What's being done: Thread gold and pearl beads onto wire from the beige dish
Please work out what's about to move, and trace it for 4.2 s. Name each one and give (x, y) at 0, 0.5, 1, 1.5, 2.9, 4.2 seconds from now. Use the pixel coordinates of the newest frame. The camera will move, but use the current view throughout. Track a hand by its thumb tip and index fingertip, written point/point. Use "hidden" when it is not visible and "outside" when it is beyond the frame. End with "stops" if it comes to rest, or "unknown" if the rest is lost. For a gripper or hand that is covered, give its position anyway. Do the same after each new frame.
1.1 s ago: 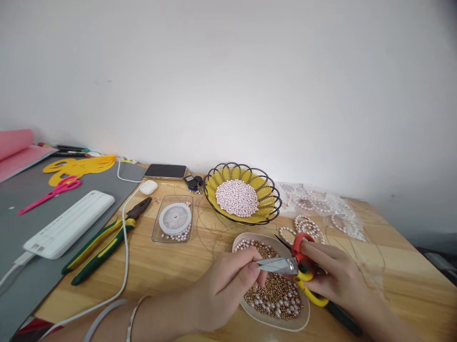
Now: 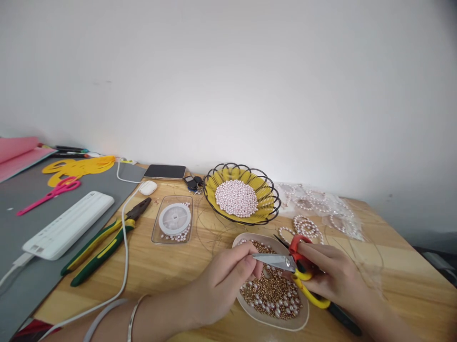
red and yellow scissors: (292, 263) (312, 257) (305, 260) (297, 265) hidden (329, 226)
left hand: (258, 253)/(257, 281) (254, 253)/(255, 281) (255, 258)/(257, 285) (257, 263)/(259, 292) (259, 257)/(255, 286) (255, 251)/(251, 279)
right hand: (288, 262)/(295, 265) (296, 256)/(297, 242) (295, 257)/(307, 259) (297, 257)/(309, 267) unknown

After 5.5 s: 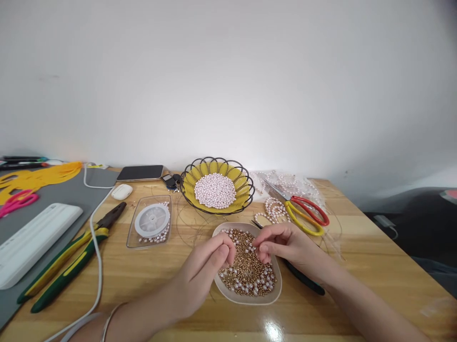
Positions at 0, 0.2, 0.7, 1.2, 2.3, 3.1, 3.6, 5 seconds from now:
right hand: (256, 247)/(253, 248) (253, 248)/(247, 246) (260, 236)/(261, 243) (247, 209)/(248, 219) (228, 213)/(228, 222) (236, 213)/(235, 221) (240, 214)/(237, 223) (236, 235)/(231, 233)

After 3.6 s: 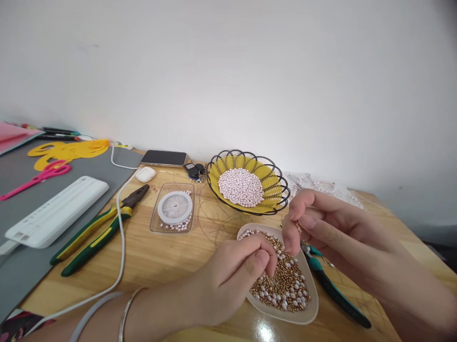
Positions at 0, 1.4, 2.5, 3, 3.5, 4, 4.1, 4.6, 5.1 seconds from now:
thin beading wire: (270, 253) (268, 248) (270, 251) (273, 255) (274, 256) (275, 260) (274, 258) (266, 250) (265, 245)
gold clasp: (298, 227) hidden hidden hidden hidden hidden hidden hidden (279, 259)
small gold bead: hidden (270, 245) hidden (277, 252) (273, 255) (276, 261) (275, 257) (269, 248) (266, 242)
left hand: (266, 248)/(266, 280) (264, 245)/(266, 273) (266, 247)/(266, 277) (270, 254)/(270, 283) (271, 256)/(271, 288) (272, 260)/(269, 291) (271, 256)/(268, 289) (268, 242)/(263, 276) (264, 239)/(262, 272)
right hand: (299, 216)/(292, 226) (289, 240)/(283, 237) (293, 245)/(294, 251) (294, 242)/(294, 244) (289, 228)/(289, 233) (278, 223)/(276, 228) (272, 227)/(270, 230) (266, 251)/(267, 257) (275, 256)/(275, 270)

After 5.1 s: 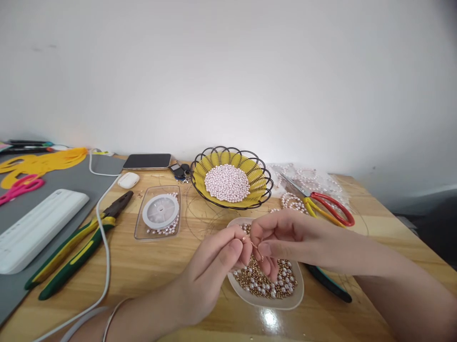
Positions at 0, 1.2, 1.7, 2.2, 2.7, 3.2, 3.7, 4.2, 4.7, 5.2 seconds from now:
thin beading wire: (243, 241) (239, 237) (233, 232) (233, 232) (234, 233) (237, 233) (248, 242) (252, 247) stops
gold clasp: (258, 253) hidden hidden hidden hidden (270, 233) (263, 234) (258, 235) (263, 235) (267, 239)
left hand: (241, 235)/(243, 268) (236, 233)/(238, 265) (228, 226)/(230, 257) (228, 226)/(229, 256) (228, 228)/(231, 258) (235, 229)/(235, 260) (246, 238)/(249, 266) (249, 242)/(250, 277) stops
right hand: (253, 250)/(254, 265) (258, 249)/(248, 253) (234, 252)/(235, 262) (234, 252)/(237, 262) (253, 250)/(251, 259) (269, 225)/(280, 231) (260, 230)/(268, 232) (258, 232)/(265, 236) (264, 238)/(270, 239) (266, 243)/(275, 244)

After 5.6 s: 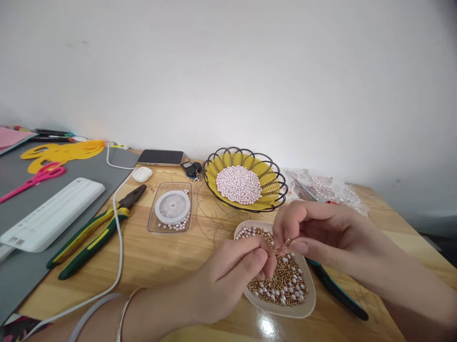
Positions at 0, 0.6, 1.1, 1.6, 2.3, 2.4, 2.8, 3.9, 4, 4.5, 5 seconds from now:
thin beading wire: (270, 252) (270, 253) (270, 253) (270, 255) (270, 254) (270, 254) (270, 255) (274, 259) (274, 260) (274, 264) (274, 265)
gold clasp: (285, 245) (282, 245) (284, 246) (283, 246) (284, 247) (284, 247) (283, 246) (275, 246) (273, 246) (269, 248) (268, 252)
small gold bead: hidden hidden hidden hidden (272, 256) (272, 256) (272, 256) (277, 264) (277, 265) (279, 272) (279, 273)
left hand: (266, 246)/(265, 280) (268, 247)/(265, 284) (267, 249)/(266, 283) (267, 251)/(266, 285) (266, 247)/(265, 283) (266, 247)/(265, 284) (268, 247)/(265, 285) (278, 257)/(269, 297) (281, 258)/(270, 299) (284, 265)/(271, 305) (278, 267)/(270, 303)
right hand: (288, 256)/(291, 249) (286, 260)/(290, 250) (286, 250)/(290, 248) (286, 254)/(290, 247) (284, 254)/(291, 251) (285, 252)/(295, 253) (285, 248)/(293, 251) (277, 244)/(283, 246) (275, 243)/(281, 246) (266, 241)/(272, 248) (267, 247)/(268, 248)

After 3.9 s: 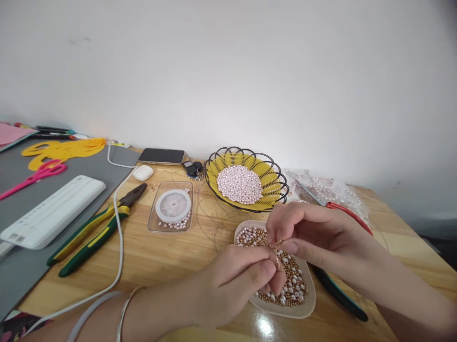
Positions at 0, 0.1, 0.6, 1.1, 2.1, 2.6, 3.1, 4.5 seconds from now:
thin beading wire: (276, 260) (276, 261) (277, 265) (276, 265) (275, 263) (266, 251) (266, 250) (274, 253)
gold clasp: (277, 247) (275, 247) (271, 249) (270, 252) (268, 254) (260, 243) (258, 242) (267, 240)
left hand: (281, 258)/(270, 298) (284, 259)/(271, 299) (286, 266)/(272, 306) (280, 268)/(271, 304) (281, 264)/(272, 300) (271, 246)/(263, 283) (273, 245)/(265, 283) (275, 255)/(278, 290)
right hand: (280, 245)/(285, 247) (277, 244)/(283, 247) (268, 241)/(274, 249) (269, 248)/(271, 249) (262, 242)/(256, 247) (272, 252)/(271, 268) (270, 254)/(270, 263) (279, 250)/(279, 262)

